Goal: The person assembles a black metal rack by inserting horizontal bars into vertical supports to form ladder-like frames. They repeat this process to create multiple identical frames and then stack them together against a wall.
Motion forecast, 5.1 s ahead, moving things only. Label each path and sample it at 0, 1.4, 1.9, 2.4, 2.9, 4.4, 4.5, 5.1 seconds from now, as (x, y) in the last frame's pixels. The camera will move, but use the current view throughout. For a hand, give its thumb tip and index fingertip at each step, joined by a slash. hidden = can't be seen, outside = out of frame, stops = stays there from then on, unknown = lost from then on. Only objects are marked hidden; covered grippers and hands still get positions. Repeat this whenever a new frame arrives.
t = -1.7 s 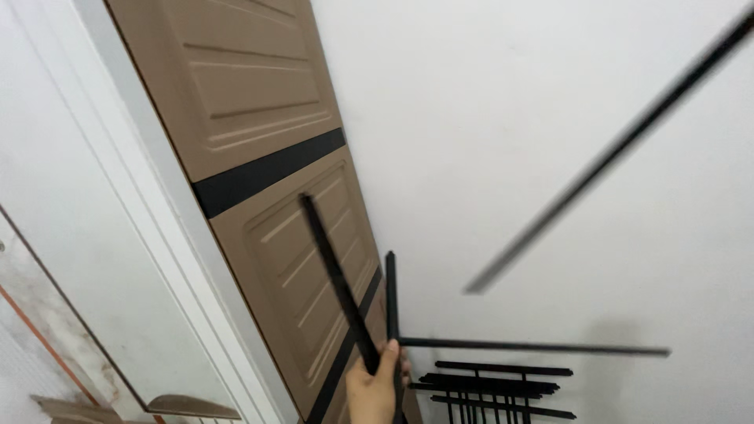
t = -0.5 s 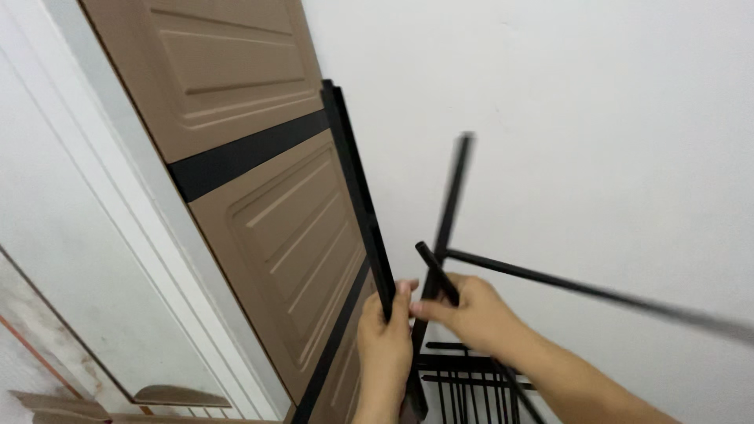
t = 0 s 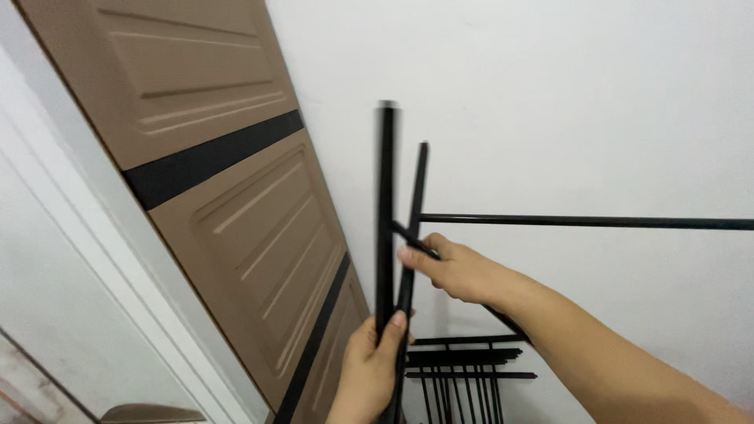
black flat support bar: (406, 283) (367, 259) (390, 235) (381, 214) (539, 167) (597, 139) (612, 136) (624, 152)
black flat support bar: (384, 300) (346, 277) (357, 260) (357, 250) (510, 206) (574, 163) (582, 162) (599, 171)
black round metal rod: (589, 221) (556, 132) (582, 207) (536, 159) (720, 222) (721, 221) (753, 228) (730, 240)
black round metal rod: (507, 320) (569, 259) (549, 330) (548, 277) (592, 331) (611, 290) (623, 314) (606, 324)
left hand: (401, 316)/(412, 321) (362, 274)/(380, 280) (380, 272)/(388, 277) (384, 245)/(384, 263) (506, 226)/(486, 230) (594, 170)/(551, 189) (604, 172)/(558, 183) (609, 186)/(567, 200)
right hand: (406, 257)/(420, 258) (410, 305)/(410, 284) (413, 289)/(419, 328) (419, 283)/(419, 265) (512, 266)/(504, 303) (557, 221)/(531, 222) (556, 219)/(533, 237) (545, 236)/(534, 249)

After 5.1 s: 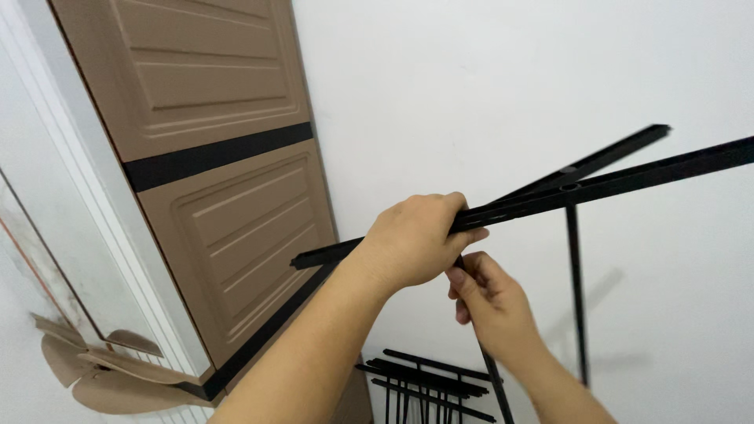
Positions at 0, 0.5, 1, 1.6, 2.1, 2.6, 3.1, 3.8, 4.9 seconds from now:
black flat support bar: (507, 203) (510, 219) (508, 207) (512, 220) (407, 198) (380, 234) (406, 234) (405, 306) hidden
black flat support bar: (483, 216) (493, 226) (485, 222) (489, 233) (388, 221) (371, 268) (406, 272) (464, 363) (519, 296)
black round metal rod: (578, 300) (578, 317) (572, 311) (606, 315) (537, 198) (477, 63) (453, 62) (307, 102) (363, 221)
black round metal rod: (489, 359) (472, 367) (491, 367) (478, 359) (512, 298) (576, 168) (566, 138) (502, 136) (460, 246)
left hand: (484, 231)/(455, 237) (489, 244)/(454, 248) (490, 238)/(455, 243) (481, 251)/(452, 254) (399, 232)/(388, 242) (379, 253)/(402, 256) (409, 249)/(433, 253) (342, 116)/(297, 85) (379, 181)/(386, 168)
right hand: (455, 267)/(448, 278) (473, 268)/(459, 297) (465, 264)/(446, 274) (461, 264)/(444, 290) (548, 272)/(516, 287) (430, 305)/(431, 273) (444, 315)/(431, 291) (483, 357)/(469, 342) (527, 310)/(523, 310)

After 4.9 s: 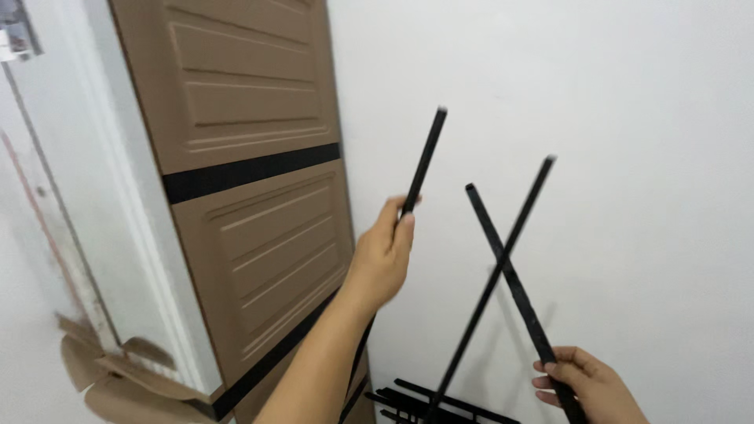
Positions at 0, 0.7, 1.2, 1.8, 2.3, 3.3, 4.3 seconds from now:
black flat support bar: (542, 344) (632, 280) (608, 296) (601, 304) (608, 309) (583, 309) (596, 313)
black round metal rod: (391, 253) (427, 359) (403, 384) (375, 370) (376, 376) (412, 380) (372, 388)
black round metal rod: (489, 289) (558, 420) outside outside (572, 423) (504, 400) outside
left hand: (410, 215)/(418, 203) (472, 319)/(469, 281) (499, 320)/(498, 316) (501, 292)/(494, 304) (512, 289)/(504, 303) (513, 307)/(498, 302) (540, 297)/(525, 309)
right hand: (551, 360)/(546, 359) (639, 297)/(615, 281) (613, 311)/(611, 297) (620, 309)/(602, 301) (621, 299)/(603, 302) (595, 318)/(576, 293) (579, 253)/(552, 240)

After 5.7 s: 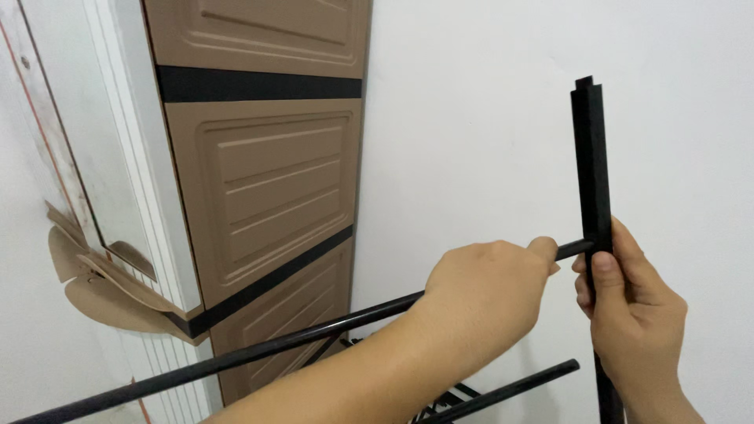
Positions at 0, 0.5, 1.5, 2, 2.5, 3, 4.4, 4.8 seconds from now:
black flat support bar: (602, 300) (589, 300) (547, 307) (570, 244) (602, 201) (559, 162) (555, 206) (537, 276)
black round metal rod: (330, 327) (371, 334) (337, 359) (401, 328) (429, 321) (427, 302) (383, 320) (349, 330)
black round metal rod: (477, 403) (501, 401) (428, 402) (443, 364) (526, 377) (483, 354) (487, 390) (433, 355)
left hand: (542, 273)/(534, 269) (548, 263)/(526, 292) (494, 286)/(473, 293) (493, 233)/(481, 247) (509, 210)/(502, 247) (494, 210)/(490, 235) (503, 246)/(477, 274) (485, 267)/(462, 275)
right hand: (597, 257)/(600, 219) (589, 256)/(582, 223) (530, 256)/(524, 262) (540, 298)/(529, 277) (599, 187)/(559, 168) (560, 149)/(523, 168) (522, 232)/(496, 216) (495, 216)/(500, 237)

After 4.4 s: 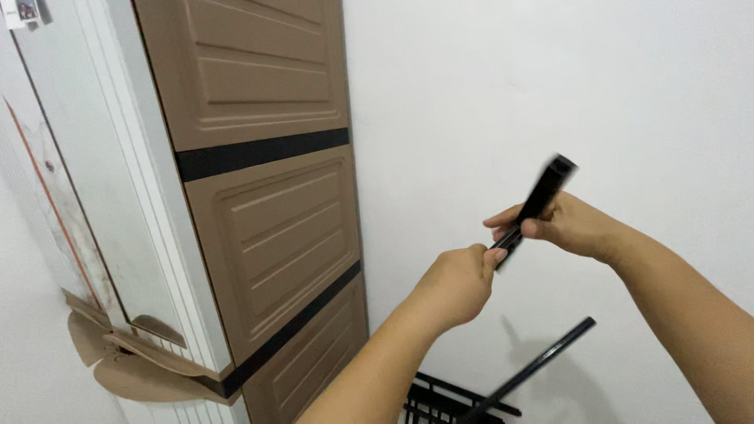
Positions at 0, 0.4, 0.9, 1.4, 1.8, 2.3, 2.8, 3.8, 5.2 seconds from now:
black flat support bar: (536, 206) (535, 270) (502, 280) (442, 187) (455, 254) (385, 234) (356, 216) (295, 308) (279, 325)
black round metal rod: (406, 336) (377, 352) (339, 340) (267, 393) (243, 405) (241, 355) (253, 367) outside outside
black round metal rod: (512, 383) (458, 359) (397, 333) outside outside (322, 414) (379, 384) outside outside
left hand: (500, 248)/(483, 278) (488, 270)/(469, 282) (414, 259)/(398, 271) (415, 315)/(398, 322) (417, 340)/(392, 342) (305, 254)/(309, 273) (276, 254)/(297, 292) (312, 255)/(331, 259) (307, 261)/(319, 284)
right hand: (513, 234)/(488, 223) (487, 224)/(496, 241) (497, 278)/(472, 243) (441, 200)/(430, 216) (409, 181)/(399, 165) (437, 275)/(440, 270) (546, 300)/(551, 282) (359, 308)/(351, 275) (319, 307)/(321, 326)

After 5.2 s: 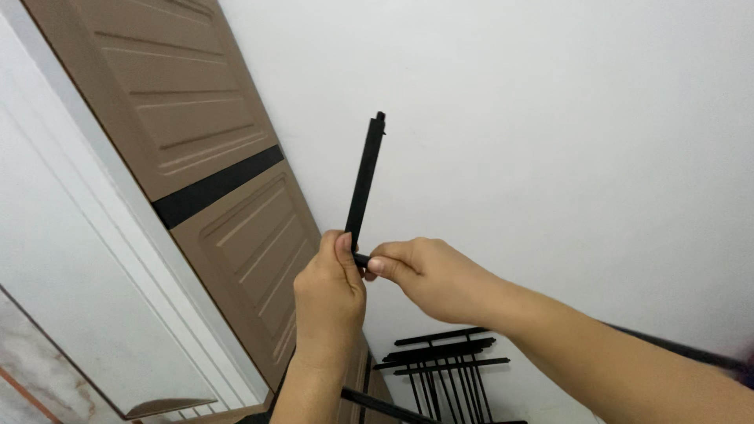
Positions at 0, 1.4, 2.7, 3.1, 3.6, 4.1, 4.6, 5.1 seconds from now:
black flat support bar: (695, 353) hidden outside hidden hidden hidden hidden (487, 413)
black flat support bar: (342, 294) (352, 316) (354, 307) (354, 250) (350, 265) (402, 116) (369, 122) (339, 127)
black round metal rod: (401, 412) (406, 423) outside outside (444, 423) (385, 282) (371, 290) (369, 273)
black round metal rod: (542, 330) (520, 347) (538, 344) (535, 343) (534, 336) (513, 266) (483, 288) (463, 253)
left hand: (348, 233)/(356, 253) (356, 245)/(378, 282) (383, 226)/(391, 258) (403, 183)/(396, 217) (423, 192)/(390, 169) (389, 272)/(376, 256) (381, 338)/(400, 351) (367, 266)/(388, 277)
right hand: (372, 263)/(373, 282) (379, 280)/(381, 312) (417, 260)/(413, 297) (417, 227)/(422, 260) (430, 219)/(424, 246) (487, 126)/(467, 152) (468, 209)/(450, 225) (461, 260)/(463, 266)

